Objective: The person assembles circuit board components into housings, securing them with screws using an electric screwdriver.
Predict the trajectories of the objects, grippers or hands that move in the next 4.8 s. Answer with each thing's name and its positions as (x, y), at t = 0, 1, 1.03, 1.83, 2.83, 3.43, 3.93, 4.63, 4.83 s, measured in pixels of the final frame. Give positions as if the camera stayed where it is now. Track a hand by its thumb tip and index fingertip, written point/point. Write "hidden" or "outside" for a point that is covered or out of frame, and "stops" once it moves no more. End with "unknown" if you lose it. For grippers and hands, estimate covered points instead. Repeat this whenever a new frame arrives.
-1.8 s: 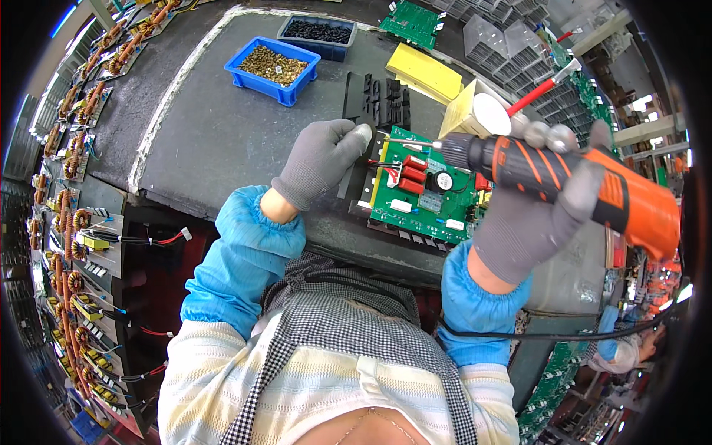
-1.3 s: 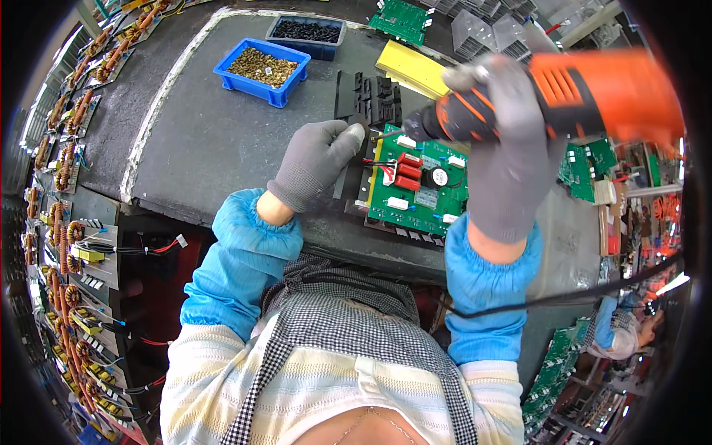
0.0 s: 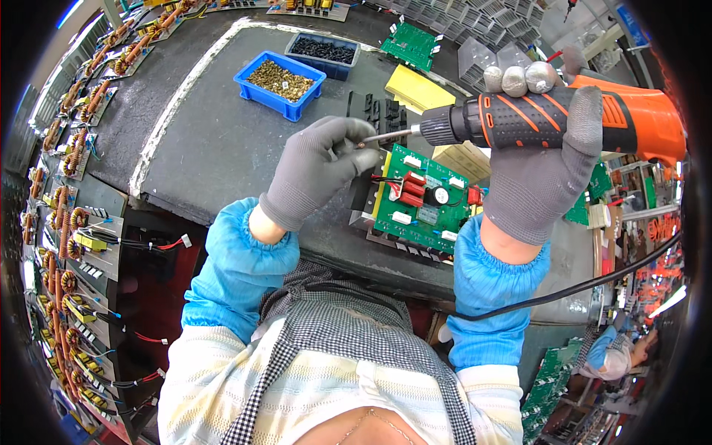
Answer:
orange and black electric screwdriver: (545, 120) (536, 140) (537, 140) (526, 176) (504, 165) (469, 109) (644, 335) (541, 298) (541, 298)
left hand: (376, 159)/(368, 130) (374, 163)/(375, 150) (375, 166)/(375, 147) (367, 237)/(386, 122) (367, 237)/(387, 124) (365, 237)/(379, 123) (333, 235)/(332, 116) (356, 207)/(329, 122) (395, 235)/(445, 142)
right hand: (598, 111)/(560, 47) (587, 132)/(568, 81) (586, 131)/(567, 82) (554, 168)/(532, 92) (524, 163)/(486, 134) (421, 115)/(409, 97) (621, 389)/(669, 318) (551, 275)/(559, 259) (516, 258)/(544, 226)

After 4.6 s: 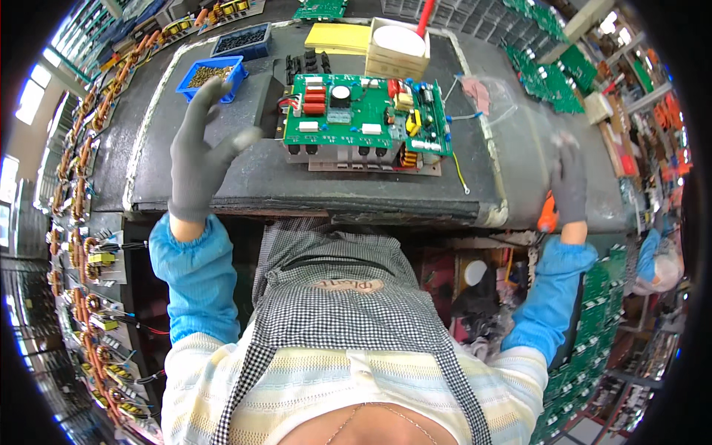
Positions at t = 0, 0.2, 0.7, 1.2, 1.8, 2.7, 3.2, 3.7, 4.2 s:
green circuit board assembly with heat sinks: (365, 118) (365, 118) (356, 114) (370, 115) (358, 127) (321, 150) (310, 153) (327, 157) (331, 161)
left hand: (260, 134)/(221, 83) (312, 149)/(322, 49) (313, 164)/(331, 69) (306, 149)/(311, 54) (290, 171)/(274, 148) (352, 76)/(342, 49) (402, 129)/(414, 74) (403, 130)/(402, 80) (409, 130)/(406, 84)
right hand: (553, 164)/(554, 142) (468, 130)/(480, 82) (370, 144)/(371, 69) (447, 99)/(463, 59) (428, 126)/(428, 133) (331, 298)/(305, 269) (312, 307)/(286, 280) (426, 249)/(402, 222) (405, 198)/(413, 175)

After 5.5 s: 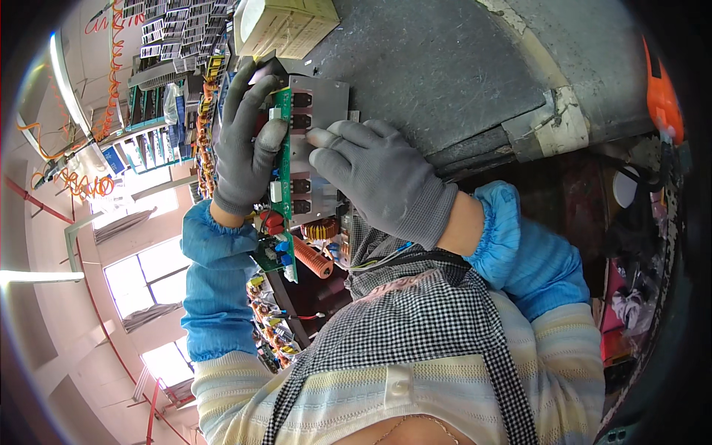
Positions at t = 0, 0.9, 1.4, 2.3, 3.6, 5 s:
green circuit board assembly with heat sinks: (298, 172) (305, 176) (307, 175) (282, 212) (304, 170) hidden
left hand: (284, 122)/(274, 75) (282, 121)/(277, 75) (281, 119)/(275, 75) (271, 138)/(257, 80) (243, 142)/(250, 121) unknown
right hand: (335, 182)/(317, 151) (322, 86)/(318, 69) (302, 92)/(301, 72) (313, 76)/(301, 54) (368, 288)/(363, 239) unknown

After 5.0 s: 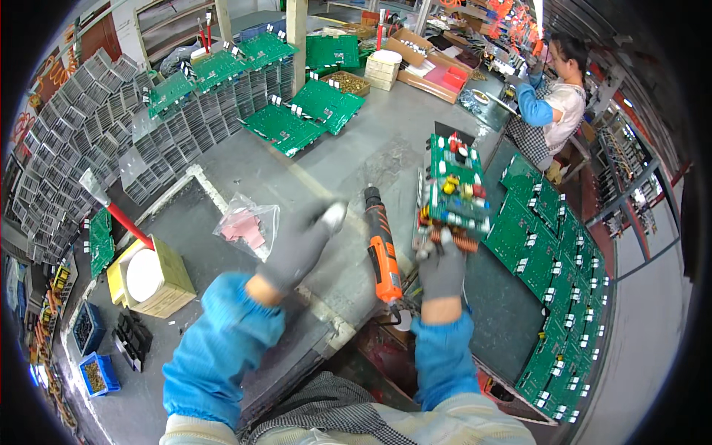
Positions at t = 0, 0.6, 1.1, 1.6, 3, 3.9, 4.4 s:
green circuit board assembly with heat sinks: (454, 191) (444, 114) (446, 122) stops
aluminium heat sink: hidden hidden hidden (140, 130) (123, 329) (179, 377) (168, 362)
aluminium heat sink: hidden hidden hidden hidden (140, 351) (192, 392) (178, 378)
left hand: (338, 214)/(341, 205) (183, 418)/(185, 408) (172, 421)/(160, 415) (163, 444)/(160, 441) (169, 415)/(146, 400) (195, 419)/(161, 401) (200, 419)/(160, 400)
right hand: (447, 229)/(444, 227) (431, 137)/(431, 138) (287, 123)/(282, 117) (145, 149)/(150, 123) (149, 322)/(127, 313) (224, 391)/(209, 345) (210, 386)/(207, 339)

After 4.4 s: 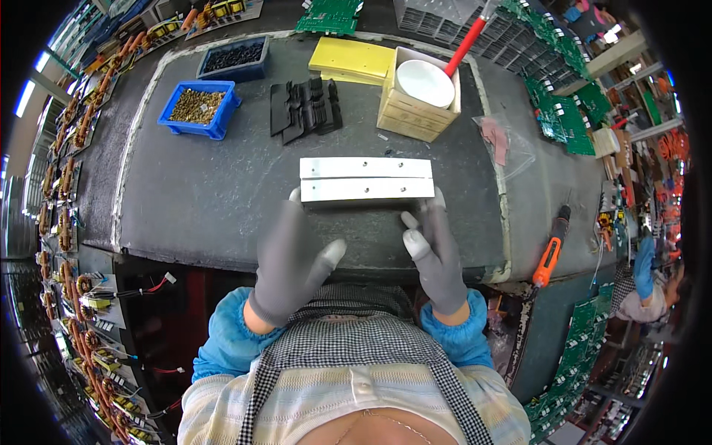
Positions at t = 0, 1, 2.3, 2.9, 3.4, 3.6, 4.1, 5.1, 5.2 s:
aluminium heat sink: (366, 190) (366, 221) (364, 215) stops
circuit board with copper coils and yellow transformers: (225, 13) (225, 13) (213, 13) (226, 16) (154, 91) (128, 137) (119, 184) (186, 232) (185, 231)
left hand: (338, 247)/(300, 190) (344, 240)/(312, 150) (179, 39)/(181, 39) (200, 27)/(190, 42) (129, 120)/(121, 136) (114, 172)/(109, 190) (114, 218)/(115, 195) (166, 229)/(175, 213) (167, 228)/(175, 212)
right hand: (414, 229)/(432, 187) (444, 211)/(434, 181) (483, 233)/(476, 224) (474, 228)/(469, 223) (469, 217)/(465, 210) (466, 218)/(460, 210) (462, 225)/(455, 216) (325, 308)/(316, 298) (298, 315)/(287, 302)

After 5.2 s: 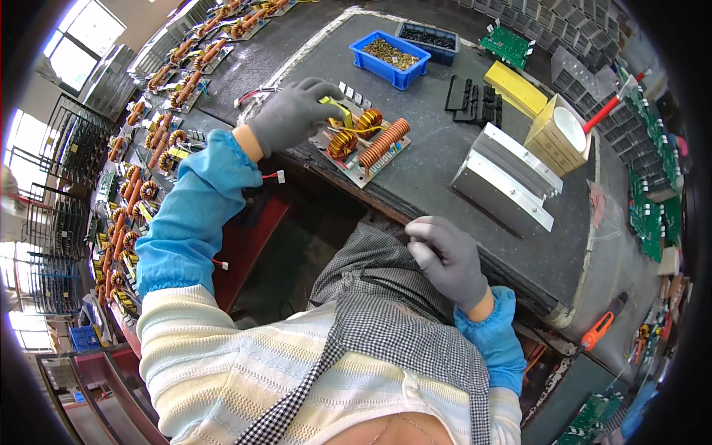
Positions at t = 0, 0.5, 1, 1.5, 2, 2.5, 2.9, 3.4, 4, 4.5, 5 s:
circuit board with copper coils and yellow transformers: (348, 131) (335, 135) (343, 131) (351, 131) (348, 134) (346, 135) (356, 128) (365, 143) (366, 144) (373, 138) (374, 137)
left hand: (321, 127)/(340, 116) (336, 128)/(351, 122) (331, 127)/(341, 124) (343, 157)/(358, 137) (383, 177)/(389, 174) (321, 182)/(332, 159) (326, 103)/(324, 108) (345, 144)/(349, 118) (338, 151)/(336, 127) (336, 147)/(335, 134) (379, 127)/(391, 109)
right hand: (417, 249)/(414, 233) (399, 239)/(396, 228) (375, 201)/(381, 179) (388, 183)/(397, 154) (390, 162)/(410, 137) (415, 133)/(414, 112) (435, 86)/(433, 81) (355, 118)/(362, 108) (362, 132)/(358, 122) (381, 132)/(374, 118) (424, 75)/(420, 62)

